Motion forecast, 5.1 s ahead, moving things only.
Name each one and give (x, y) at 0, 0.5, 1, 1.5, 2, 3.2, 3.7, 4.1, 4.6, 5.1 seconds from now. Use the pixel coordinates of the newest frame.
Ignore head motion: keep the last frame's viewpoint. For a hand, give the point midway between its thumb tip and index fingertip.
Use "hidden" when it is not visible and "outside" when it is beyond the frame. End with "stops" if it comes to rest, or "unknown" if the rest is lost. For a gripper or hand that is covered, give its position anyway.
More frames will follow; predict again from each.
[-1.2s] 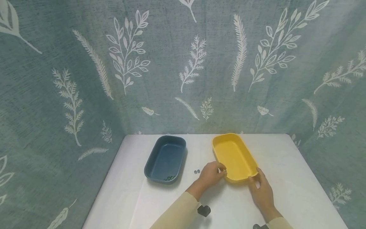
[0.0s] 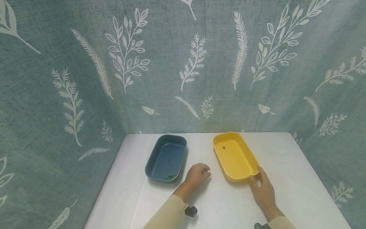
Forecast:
green glass marble: hidden hidden (202, 176) (202, 176) (202, 176) (220, 172) (226, 172) (228, 172) (224, 158) (224, 158)
left hand: (205, 171) (200, 173) (196, 174) (198, 176) (198, 175) (215, 172) (221, 171) (224, 171) (223, 172) (214, 170)

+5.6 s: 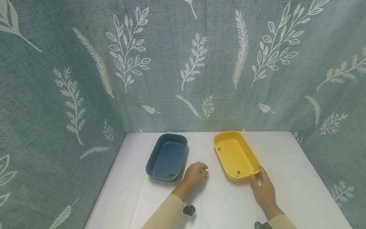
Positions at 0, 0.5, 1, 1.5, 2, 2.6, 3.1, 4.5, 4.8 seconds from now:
green glass marble: (197, 170) (197, 170) (197, 170) (197, 170) (197, 170) (200, 168) (208, 167) (226, 169) (228, 170)
left hand: (203, 169) (197, 169) (194, 169) (194, 170) (194, 170) (197, 168) (204, 167) (222, 168) (224, 170)

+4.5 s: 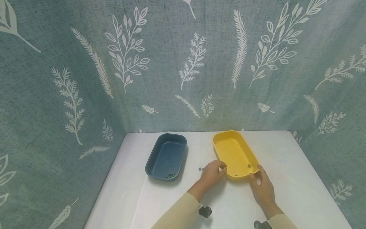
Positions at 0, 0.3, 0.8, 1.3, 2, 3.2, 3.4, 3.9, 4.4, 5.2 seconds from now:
green glass marble: (225, 168) (227, 169) (234, 152) (234, 152) (234, 152) hidden hidden hidden hidden hidden
left hand: (221, 167) (224, 170) (223, 171) (214, 170) (202, 170) (196, 168) (195, 168) (195, 168) (196, 167) (200, 166)

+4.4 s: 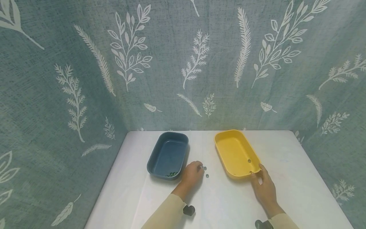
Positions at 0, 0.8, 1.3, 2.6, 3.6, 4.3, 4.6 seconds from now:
green glass marble: (201, 167) (206, 166) (211, 164) (226, 166) (243, 152) stops
left hand: (197, 166) (202, 165) (207, 164) (223, 166) (219, 168) (204, 169) (202, 169)

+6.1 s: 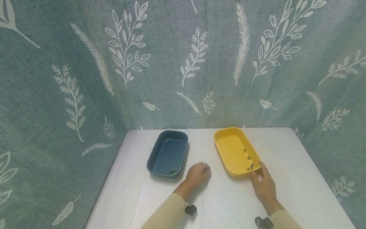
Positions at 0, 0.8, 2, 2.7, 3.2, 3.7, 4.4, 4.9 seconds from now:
green glass marble: (209, 170) (212, 164) (221, 155) (223, 154) (239, 146) stops
left hand: (205, 170) (209, 164) (217, 155) (219, 155) (218, 155) (215, 156) (204, 162) (201, 164)

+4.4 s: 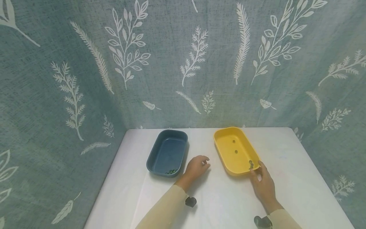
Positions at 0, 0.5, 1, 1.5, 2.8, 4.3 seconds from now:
green glass marble: hidden (204, 166) (204, 165) (204, 165) (212, 159) (225, 161)
left hand: (204, 162) (200, 164) (201, 165) (200, 166) (208, 159) (221, 161)

